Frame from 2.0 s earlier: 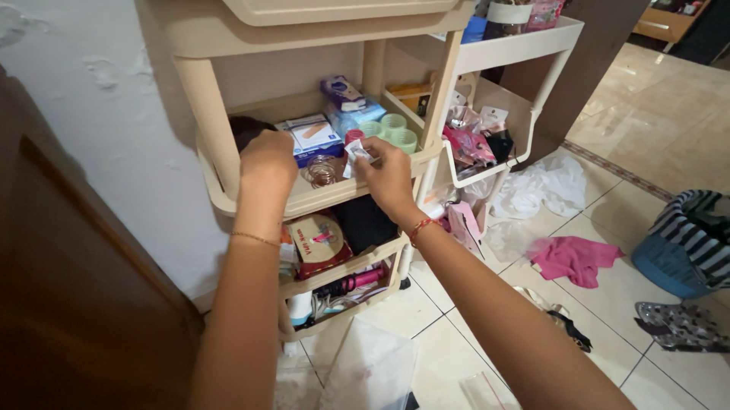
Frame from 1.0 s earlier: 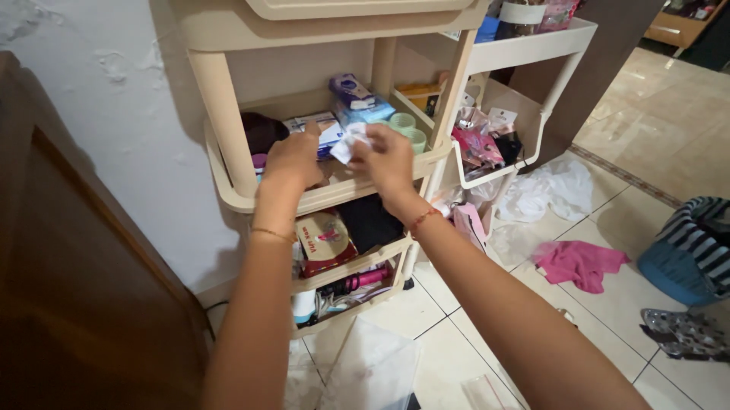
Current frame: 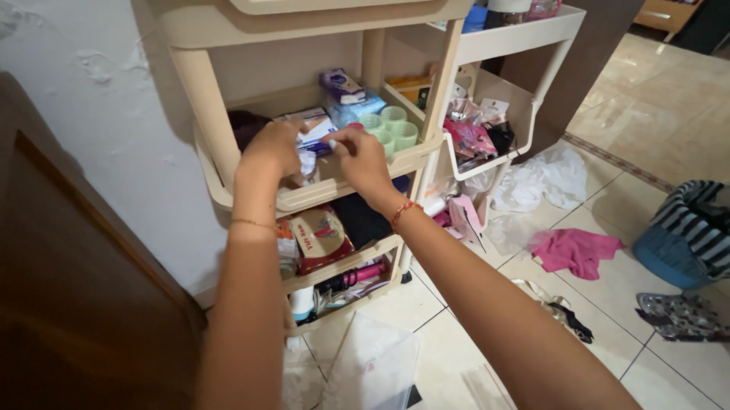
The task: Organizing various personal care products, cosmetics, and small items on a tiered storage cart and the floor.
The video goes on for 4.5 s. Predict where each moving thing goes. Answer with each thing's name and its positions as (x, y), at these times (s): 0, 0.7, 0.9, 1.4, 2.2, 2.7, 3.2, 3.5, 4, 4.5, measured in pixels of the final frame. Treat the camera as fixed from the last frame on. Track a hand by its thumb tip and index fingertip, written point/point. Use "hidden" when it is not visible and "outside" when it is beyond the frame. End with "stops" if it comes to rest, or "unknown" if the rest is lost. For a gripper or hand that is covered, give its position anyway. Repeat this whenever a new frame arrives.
brown spiral hair ties: (294, 181) (286, 170) (286, 169) (344, 169) hidden hidden hidden hidden hidden hidden
left hand: (300, 180)/(302, 124) (281, 163)/(279, 141) (278, 163)/(278, 135) (510, 149)/(496, 118) outside outside outside outside outside outside
right hand: (337, 146)/(326, 138) (336, 150)/(332, 146) (334, 149)/(331, 146) (470, 204)/(457, 217) outside outside outside outside outside outside

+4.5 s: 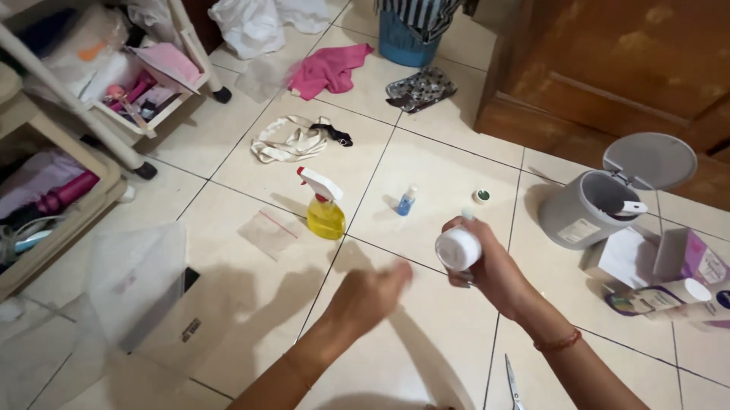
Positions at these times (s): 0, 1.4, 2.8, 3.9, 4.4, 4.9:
small white jar with blue lid: (457, 248) outside outside stops
left hand: (411, 299)/(407, 289) outside outside outside (558, 6)/outside outside
right hand: (469, 215)/(449, 246) outside outside outside outside outside

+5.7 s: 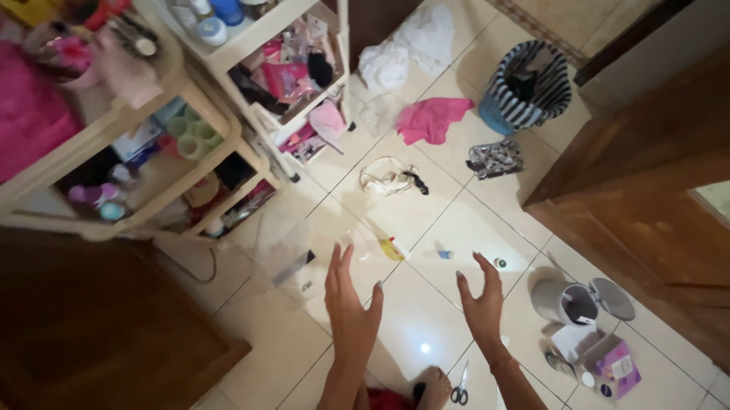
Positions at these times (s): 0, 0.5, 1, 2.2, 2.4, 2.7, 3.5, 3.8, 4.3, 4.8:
clear patterned cosmetic pouch: (495, 158) (495, 158) (495, 158) (311, 230) (267, 247) (225, 205) (196, 181) stops
left hand: (379, 287)/(350, 247) (362, 219)/(345, 192) (322, 233)/(308, 212) (323, 261)/(321, 244) (273, 265)/(272, 256) (206, 259)/(216, 241) (254, 247)/(257, 238) (317, 243)/(316, 233) (320, 240)/(318, 234) (329, 248)/(327, 242)
right hand: (462, 278)/(480, 257) (461, 200)/(474, 188) (472, 180)/(487, 171) (351, 247)/(344, 241) (310, 236)/(303, 219) (252, 208)/(246, 194) (239, 182)/(227, 164) (342, 259)/(329, 251) (466, 315)/(466, 303) (439, 296)/(435, 287)

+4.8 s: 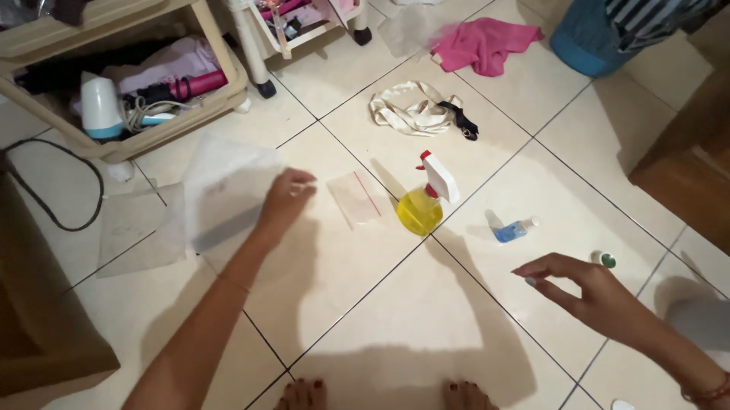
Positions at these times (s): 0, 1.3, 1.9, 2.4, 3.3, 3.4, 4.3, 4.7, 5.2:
large frosted white zip bag: (232, 194) (312, 115) (552, 95) outside outside outside hidden hidden hidden
clear plastic bag with black stripe: (245, 241) (245, 241) (245, 241) (245, 241) (245, 241) (245, 241) (254, 238) (265, 233) (303, 218)
left hand: (314, 190)/(311, 181) (202, 128)/(224, 116) (384, 112)/(411, 86) (261, 185)/(274, 174) (253, 256)/(230, 230) (247, 268)/(213, 235) (247, 272)/(208, 258) (230, 246)/(222, 245) (285, 218)/(281, 211)
right hand: (527, 289)/(514, 273) (477, 286)/(461, 272) (606, 163)/(585, 166) outside (602, 156)/(591, 146) (590, 161)/(577, 151) (535, 193)/(521, 186) (531, 194)/(519, 186) (461, 230)/(448, 217)

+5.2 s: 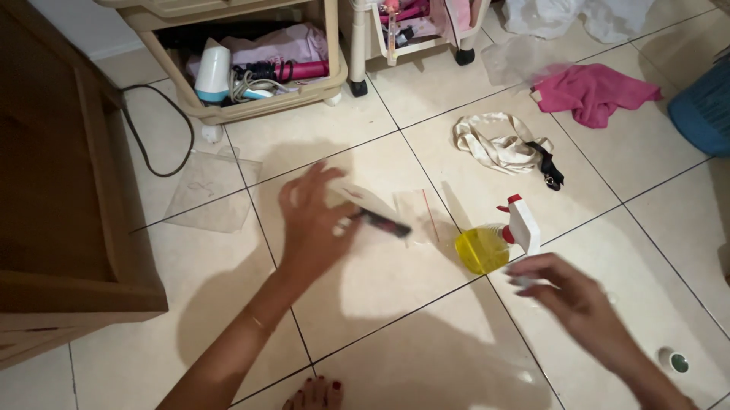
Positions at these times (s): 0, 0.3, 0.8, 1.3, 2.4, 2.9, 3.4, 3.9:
clear plastic bag with black stripe: (374, 225) (444, 285) (429, 323) stops
plain clear plastic bag: (213, 191) (213, 191) (213, 191) (224, 190) (474, 228) (410, 311) (405, 322) (439, 244)
small zip bag with red line: (419, 214) (419, 214) (419, 214) (419, 214) (419, 214) (419, 214) (404, 210) (456, 254)
left hand: (358, 221)/(357, 213) (424, 257)/(417, 246) (249, 233)/(230, 219) (226, 183)/(228, 188) (361, 235)/(372, 230) (369, 286)/(364, 283) (375, 315)/(363, 309) (425, 237)/(435, 234)
right hand: (530, 284)/(518, 266) (451, 297)/(448, 265) (475, 327)/(476, 300) (472, 337)/(464, 320) (514, 291)/(507, 278) (443, 343)/(431, 324) (412, 249)/(409, 231) (480, 267)/(487, 242)

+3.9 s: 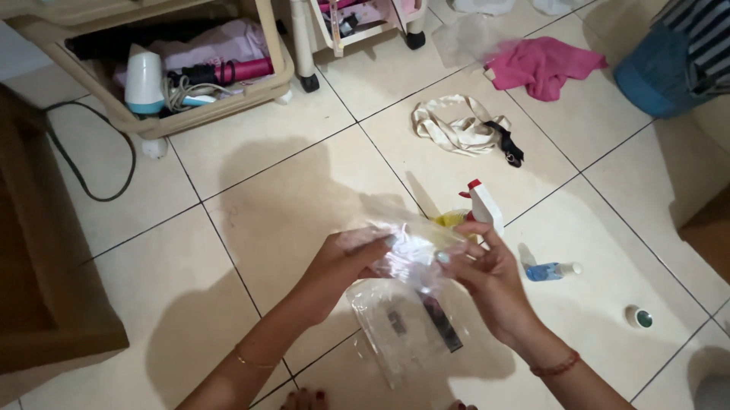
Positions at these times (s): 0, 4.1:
clear plastic bag with black stripe: (411, 327) (430, 291)
left hand: (383, 240)/(395, 234) (387, 309)/(396, 296)
right hand: (445, 261)/(449, 234) (487, 304)/(471, 281)

